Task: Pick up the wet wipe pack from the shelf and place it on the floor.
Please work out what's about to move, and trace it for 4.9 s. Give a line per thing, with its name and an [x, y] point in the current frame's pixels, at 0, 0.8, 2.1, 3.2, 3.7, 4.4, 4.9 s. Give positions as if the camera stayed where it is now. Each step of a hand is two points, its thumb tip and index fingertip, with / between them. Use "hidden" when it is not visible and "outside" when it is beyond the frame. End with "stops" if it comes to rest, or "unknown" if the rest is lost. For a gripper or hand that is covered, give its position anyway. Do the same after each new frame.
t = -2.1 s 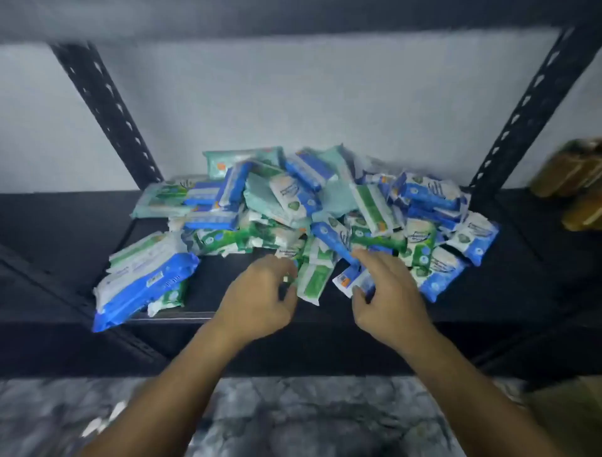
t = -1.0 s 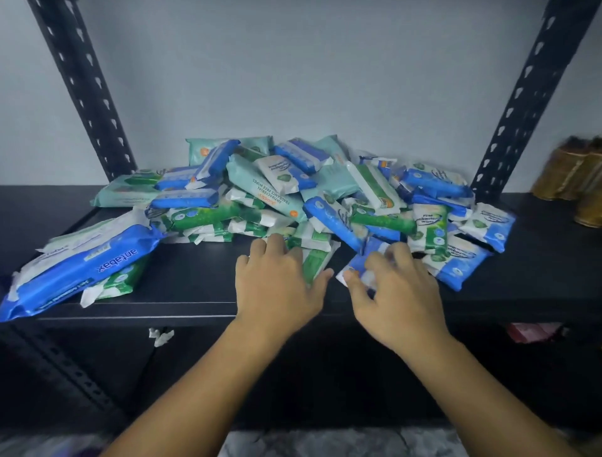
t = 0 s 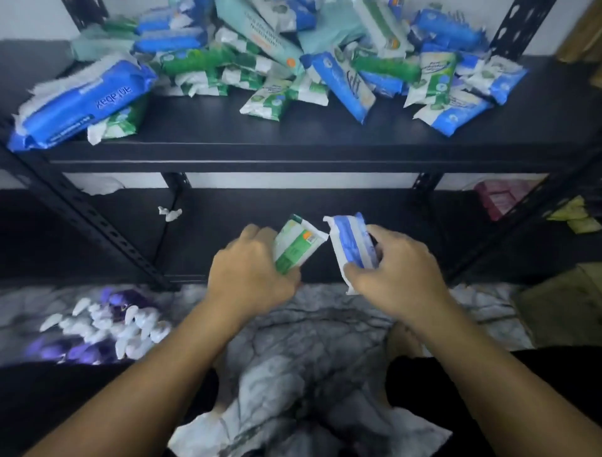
green wet wipe pack: [297, 244] [290, 338] [285, 334] stops
blue wet wipe pack: [352, 247] [322, 334] [329, 341] stops
blue wet wipe pack: [340, 82] hidden [359, 98] [371, 241] [325, 320] [319, 325] [319, 325]
blue wet wipe pack: [453, 110] hidden [446, 111] [446, 207] [358, 330] [352, 352] [355, 345]
left hand: [296, 268]/[277, 251] [296, 344]/[276, 332] [354, 106]/[367, 67] [361, 257]/[360, 232] [327, 335]/[316, 328] [315, 324]/[310, 316] [339, 185]/[338, 168]
right hand: [351, 267]/[365, 258] [316, 349]/[335, 326] [440, 110]/[447, 118] [446, 220]/[466, 223] [353, 334]/[362, 336] [357, 322]/[367, 314] [403, 166]/[401, 148]

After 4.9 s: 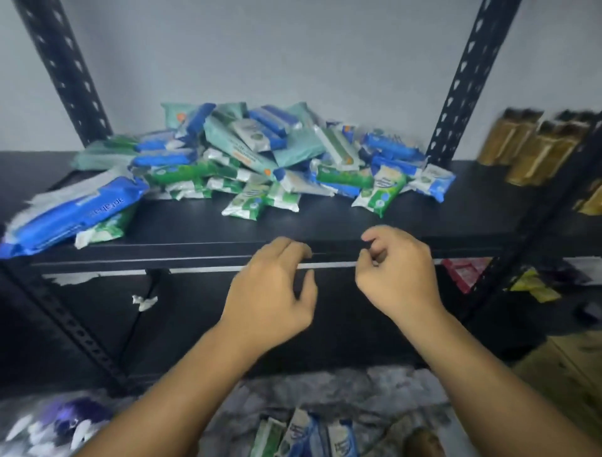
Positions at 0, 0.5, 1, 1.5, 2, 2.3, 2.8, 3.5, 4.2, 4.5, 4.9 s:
green wet wipe pack: [247, 201] [253, 188] [249, 202] [289, 305] [281, 425] [281, 431] hidden hidden hidden hidden hidden
green wet wipe pack: [381, 189] [380, 181] [389, 205] [377, 304] [340, 423] [333, 433] [335, 453] stops
green wet wipe packs: [344, 176] [344, 176] [344, 176] [344, 176] [344, 176] [344, 176] [344, 176] [344, 176] [358, 177] [350, 186] [292, 169]
blue and green wet wipe packs: [432, 181] [432, 181] [432, 181] [432, 181] [432, 181] [432, 181] [432, 181] [432, 181] [433, 183] [437, 190] [362, 147]
left hand: [309, 275]/[308, 258] [269, 214]/[252, 200] [259, 208]/[226, 206] [302, 325]/[279, 313] [292, 437]/[266, 427] [290, 451]/[265, 429] [310, 381]/[293, 361] [372, 196]/[363, 187] [358, 186]/[334, 156] [356, 196]/[332, 160] [305, 171]/[272, 186]
right hand: [365, 254]/[361, 239] [347, 209]/[376, 183] [377, 210]/[412, 200] [372, 309]/[385, 304] [334, 435]/[346, 445] [327, 447]/[347, 442] [335, 371]/[345, 370] [432, 201]/[444, 182] [416, 187]/[448, 179] [427, 197]/[444, 197] [356, 154]/[362, 143]

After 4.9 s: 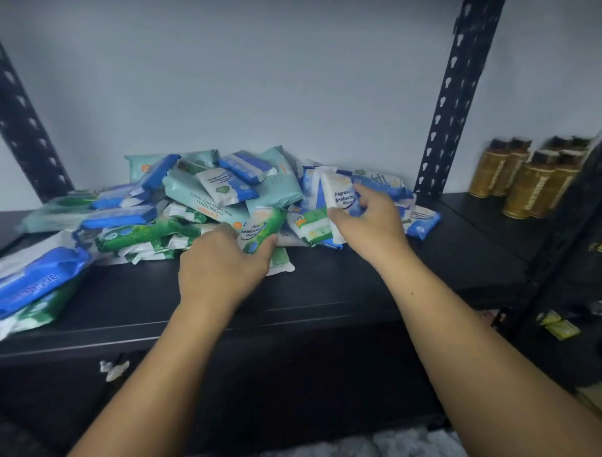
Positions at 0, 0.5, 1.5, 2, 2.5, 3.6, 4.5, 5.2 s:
green wet wipe packs: [260, 229] [261, 232] [190, 296] outside outside outside outside outside
blue and green wet wipe packs: [340, 198] [333, 220] [356, 277] outside outside outside outside outside
green wet wipe packs: [36, 312] [36, 312] [36, 312] [36, 312] [36, 312] [36, 312] hidden [88, 291]
blue wet wipe packs: hidden hidden [280, 262] [280, 262] [280, 262] [280, 262] [271, 256] [206, 279]
left hand: [274, 232]/[237, 249] [295, 249]/[241, 236] [201, 311]/[184, 308] outside outside outside [77, 335]/[44, 311] [66, 323]/[61, 335]
right hand: [333, 208]/[338, 195] [329, 241]/[334, 201] [335, 309]/[369, 297] outside outside outside [223, 286]/[262, 276] [182, 297]/[218, 281]

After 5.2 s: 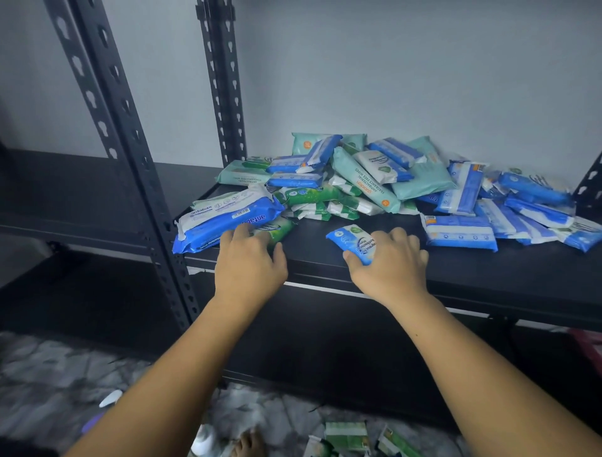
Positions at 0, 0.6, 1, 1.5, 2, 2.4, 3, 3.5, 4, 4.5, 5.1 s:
green wet wipe packs: [276, 231] [335, 244] [382, 187] [385, 196] [378, 231] [389, 251] [353, 452] outside [344, 433] [348, 435] [348, 435]
blue wet wipe packs: [354, 242] [427, 224] [441, 228] [443, 232] [437, 235] [439, 258] outside outside [404, 452] [409, 454] [409, 454]
left hand: [277, 247]/[266, 256] [343, 264]/[321, 243] [382, 208]/[367, 178] [377, 211]/[369, 177] [382, 244]/[351, 231] [385, 275]/[363, 260] outside/[340, 455] outside outside/[332, 425] [345, 437]/[338, 417] [379, 306]/[370, 302]
right hand: [348, 250]/[373, 245] [425, 238]/[436, 223] [437, 239]/[460, 219] [441, 245]/[463, 234] [431, 252]/[452, 243] [437, 279]/[468, 276] outside outside outside/[419, 445] outside/[416, 453] [432, 289]/[420, 279]

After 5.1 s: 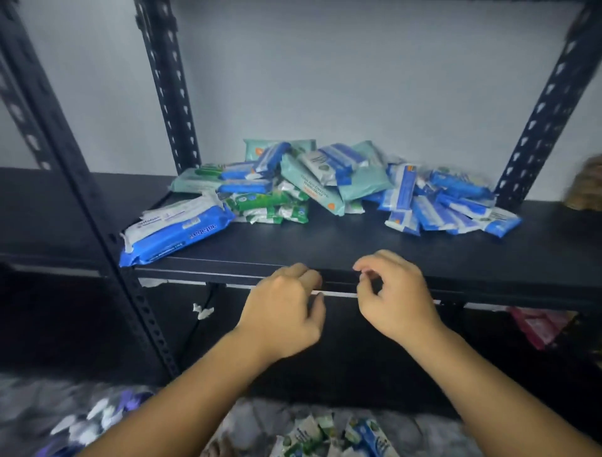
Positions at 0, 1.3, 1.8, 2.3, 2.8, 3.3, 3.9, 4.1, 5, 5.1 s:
blue wet wipe packs: [400, 187] [408, 210] [417, 199] [416, 215] [424, 267] [365, 414] [353, 416] [338, 426] [365, 430] [365, 430]
blue wet wipe packs: [432, 213] [446, 226] [444, 217] [450, 235] [480, 291] [409, 422] [398, 429] [411, 438] stops
left hand: [318, 297]/[312, 295] [402, 245]/[390, 221] [408, 214]/[397, 196] [402, 236]/[383, 215] [399, 287]/[383, 269] [349, 435]/[348, 410] [341, 446]/[338, 414] outside/[324, 426] [396, 373]/[398, 340] [414, 347]/[423, 316]
right hand: [366, 278]/[356, 270] [438, 233]/[460, 239] [440, 223]/[459, 210] [452, 254]/[470, 241] [475, 306]/[493, 309] [408, 435]/[420, 431] [393, 444]/[411, 434] outside/[426, 452] [413, 359]/[418, 353] [448, 333]/[450, 338]

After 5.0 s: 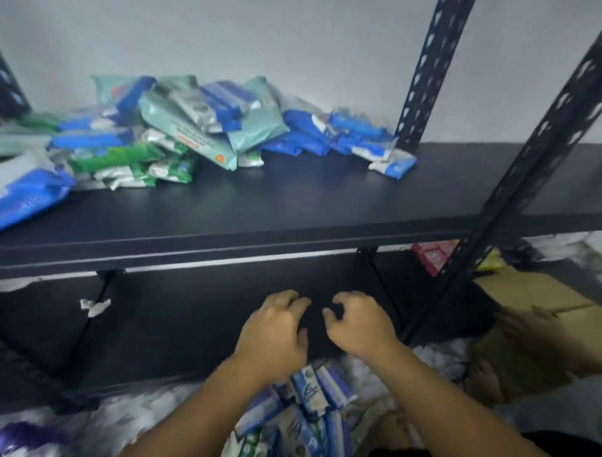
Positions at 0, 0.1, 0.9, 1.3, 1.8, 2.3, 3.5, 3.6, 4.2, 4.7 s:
blue wet wipe packs: [358, 125] [358, 125] [368, 120] [366, 132] [341, 125] [338, 132] [318, 190] [300, 243] [265, 428] [214, 438]
blue wet wipe packs: [394, 163] [394, 163] [391, 159] [409, 165] [402, 126] [374, 134] [385, 201] [382, 258] [320, 412] [304, 410]
left hand: [306, 329]/[309, 294] [318, 300]/[327, 266] [349, 130]/[357, 101] [362, 144]/[346, 128] [348, 133]/[324, 122] [343, 145]/[325, 131] [314, 221]/[300, 203] [297, 278]/[283, 255] [270, 444]/[257, 412] outside/[200, 447]
right hand: [324, 310]/[330, 302] [352, 278]/[355, 283] [388, 162]/[391, 161] [394, 174]/[417, 162] [408, 140]/[417, 112] [368, 137]/[382, 122] [361, 206]/[389, 207] [352, 260]/[370, 263] [307, 425]/[328, 434] [303, 431]/[316, 399]

